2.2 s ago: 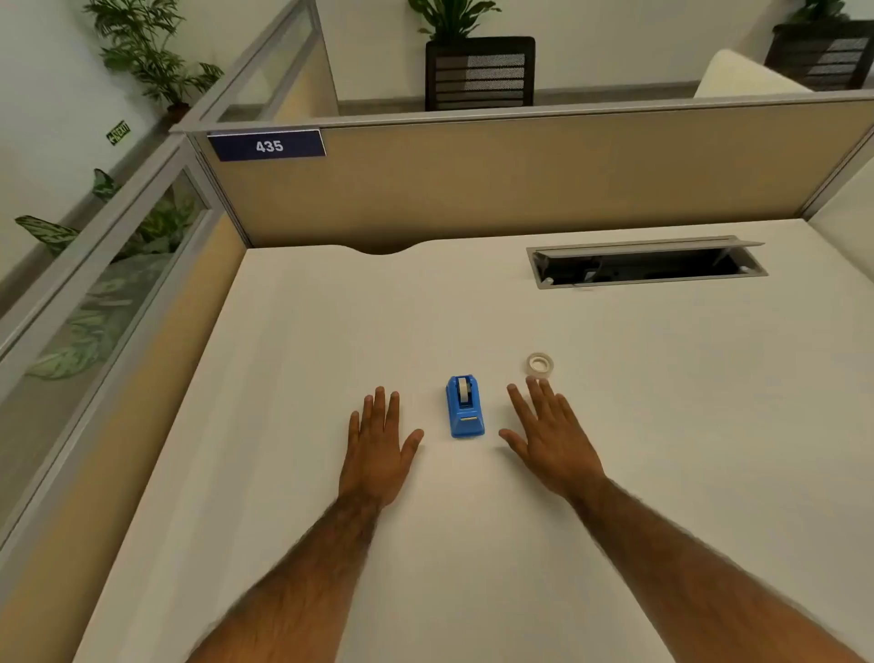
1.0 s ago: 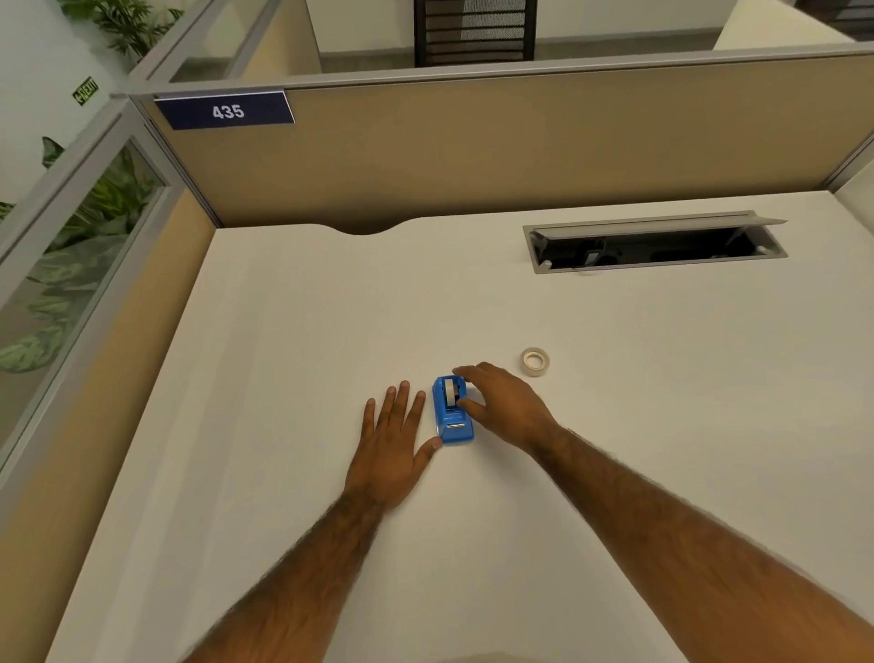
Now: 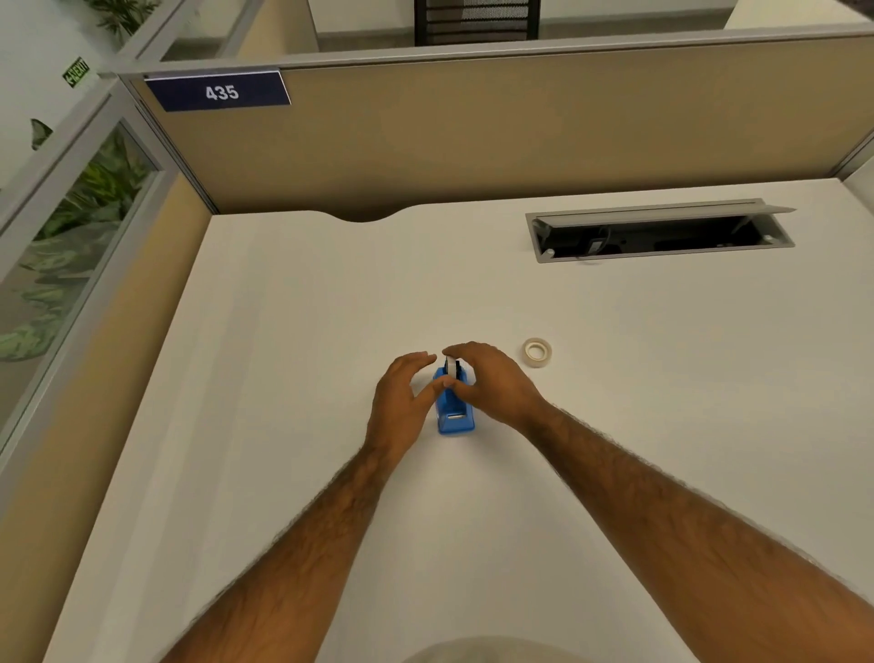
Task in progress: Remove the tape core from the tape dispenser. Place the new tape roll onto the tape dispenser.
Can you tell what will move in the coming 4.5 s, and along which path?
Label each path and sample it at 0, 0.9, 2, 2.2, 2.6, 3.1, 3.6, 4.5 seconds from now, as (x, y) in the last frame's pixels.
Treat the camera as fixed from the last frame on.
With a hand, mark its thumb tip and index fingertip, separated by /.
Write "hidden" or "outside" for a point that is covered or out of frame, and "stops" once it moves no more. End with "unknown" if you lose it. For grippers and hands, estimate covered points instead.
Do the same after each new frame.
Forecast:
thin whitish tape roll: (451, 366) (441, 354) (455, 302) stops
black plastic tape core: (456, 368) (449, 350) (479, 349) (474, 345) (436, 349) (434, 354) (427, 356) (433, 341)
thicker whitish tape roll: (535, 351) (535, 351) (535, 351) (535, 351) (535, 351) (534, 350) (533, 349) (464, 344)
left hand: (445, 377)/(433, 358) (442, 349)/(435, 347) (464, 316)/(455, 284) (445, 301)/(446, 295) (425, 347)/(429, 340) (430, 360)/(432, 348) (424, 360)/(426, 349) (430, 346)/(433, 334)
right hand: (449, 381)/(448, 349) (446, 355)/(449, 343) (484, 355)/(484, 345) (478, 350)/(478, 341) (437, 354)/(440, 345) (506, 349)/(503, 331) (526, 364)/(531, 343) (458, 348)/(460, 322)

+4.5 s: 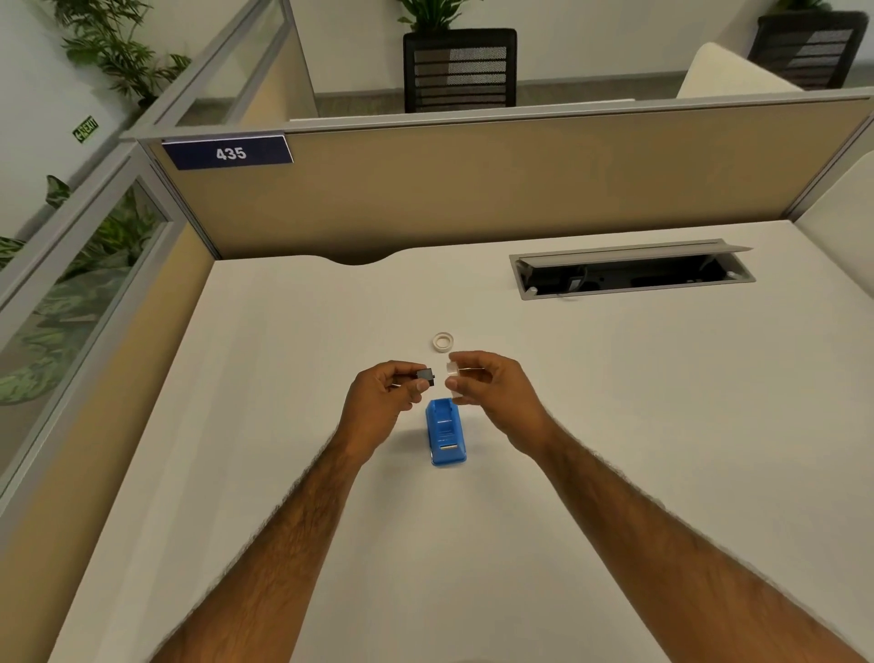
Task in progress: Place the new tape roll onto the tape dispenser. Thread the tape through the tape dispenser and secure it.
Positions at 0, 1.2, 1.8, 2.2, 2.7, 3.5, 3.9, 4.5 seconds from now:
black plastic tape core: (425, 375) (435, 380) (436, 390) (440, 408) (444, 411) stops
thicker whitish tape roll: (453, 377) (439, 380) (440, 391) (443, 408) stops
left hand: (422, 379)/(424, 368) (429, 387)/(429, 378) (433, 398)/(430, 387) (434, 414)/(433, 401) (425, 427)/(418, 401) (433, 425)/(424, 401) (438, 419)/(429, 393) (447, 425)/(438, 400)
right hand: (448, 381)/(449, 356) (431, 400)/(437, 364) (434, 412)/(437, 372) (438, 425)/(440, 392) (441, 426)/(442, 395) (441, 433)/(444, 400) (445, 428)/(449, 394) (446, 406)/(445, 401)

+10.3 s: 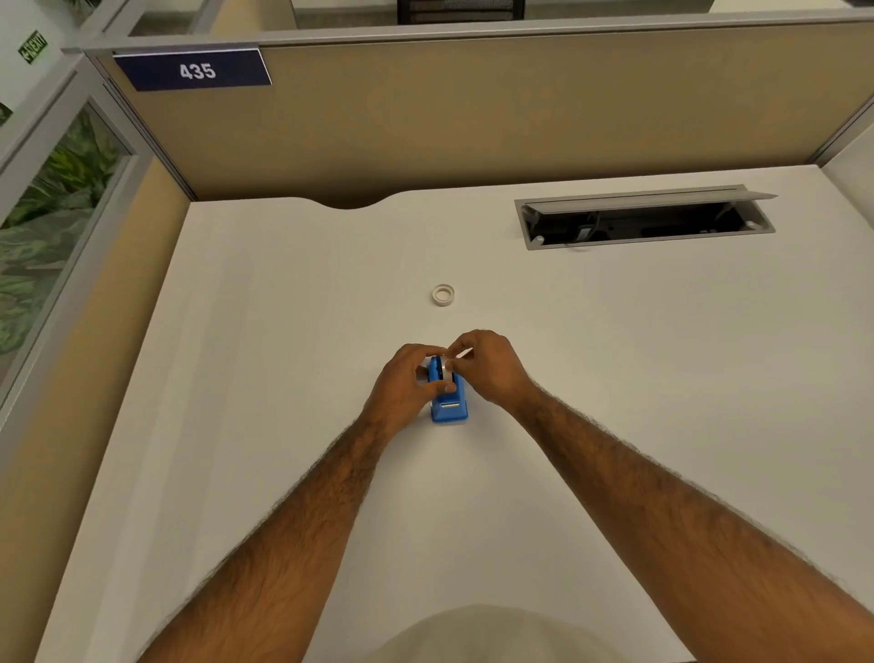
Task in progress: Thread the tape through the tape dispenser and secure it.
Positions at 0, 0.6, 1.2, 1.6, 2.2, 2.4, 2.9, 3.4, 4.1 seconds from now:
right hand: (452, 360)/(450, 358) (455, 351)/(451, 354) (457, 367)/(448, 365) (453, 368)/(447, 363) (462, 343)/(459, 358) (437, 368)/(448, 364) (454, 352)/(449, 360) (463, 333)/(464, 339) (440, 364)/(449, 360)

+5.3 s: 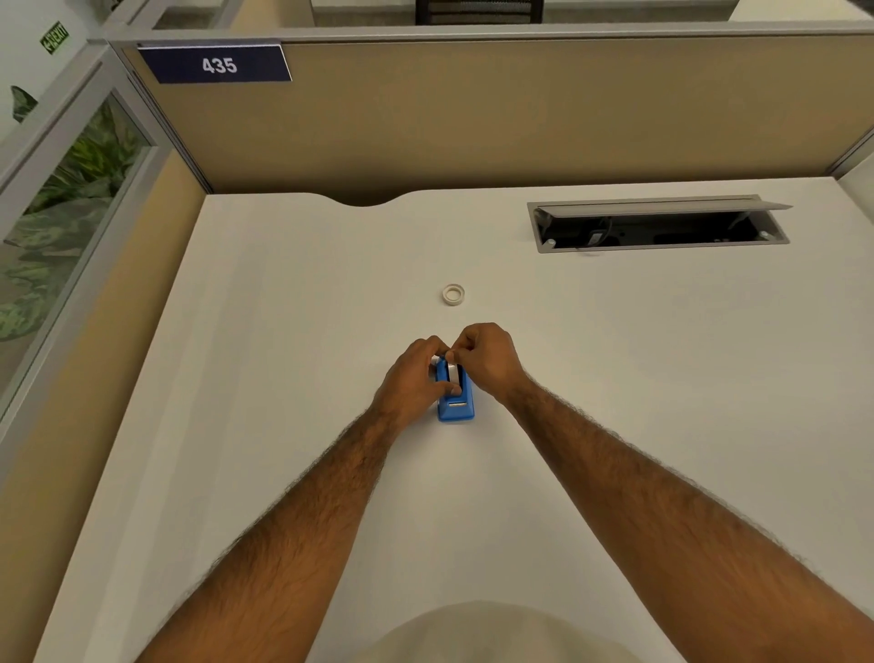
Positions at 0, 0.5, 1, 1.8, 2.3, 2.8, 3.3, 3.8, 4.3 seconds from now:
left hand: (460, 392)/(446, 363) (459, 393)/(447, 363) (460, 395)/(446, 360) (431, 369)/(445, 350) (449, 362)/(452, 355) (450, 361)/(453, 354) (451, 362)/(455, 355) (456, 421)/(440, 350) (450, 412)/(441, 351)
right hand: (453, 354)/(457, 358) (454, 354)/(457, 358) (456, 358)/(456, 359) (456, 365)/(456, 361) (478, 376)/(473, 378) (454, 374)/(446, 389) (454, 381)/(447, 385) (458, 393)/(450, 391) (457, 399)/(445, 398)

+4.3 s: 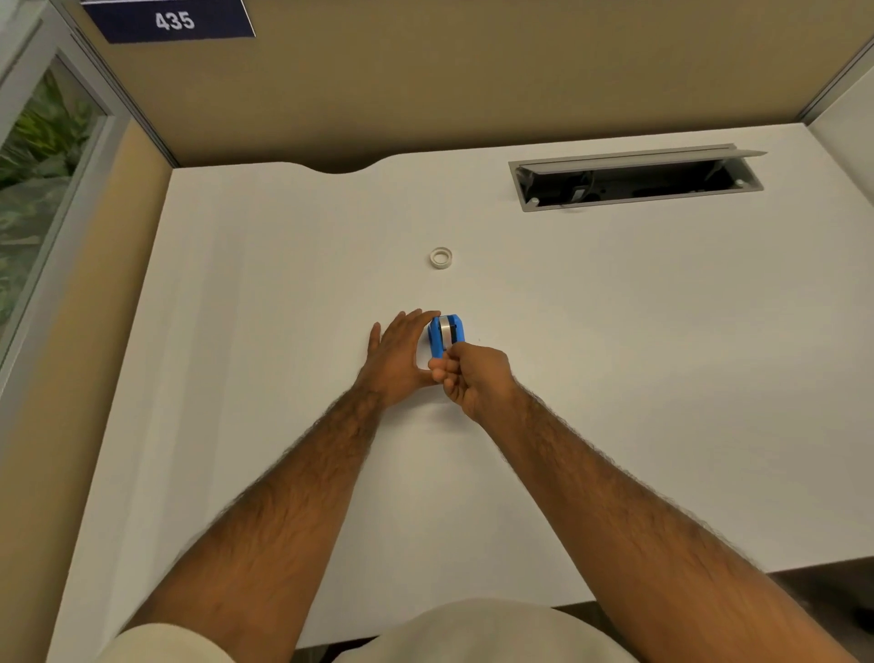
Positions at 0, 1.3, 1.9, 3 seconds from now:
left hand: (447, 372)/(433, 314) (450, 372)/(431, 314) (442, 379)/(427, 314) (423, 374)/(420, 321)
right hand: (453, 357)/(442, 357) (458, 373)/(447, 379) stops

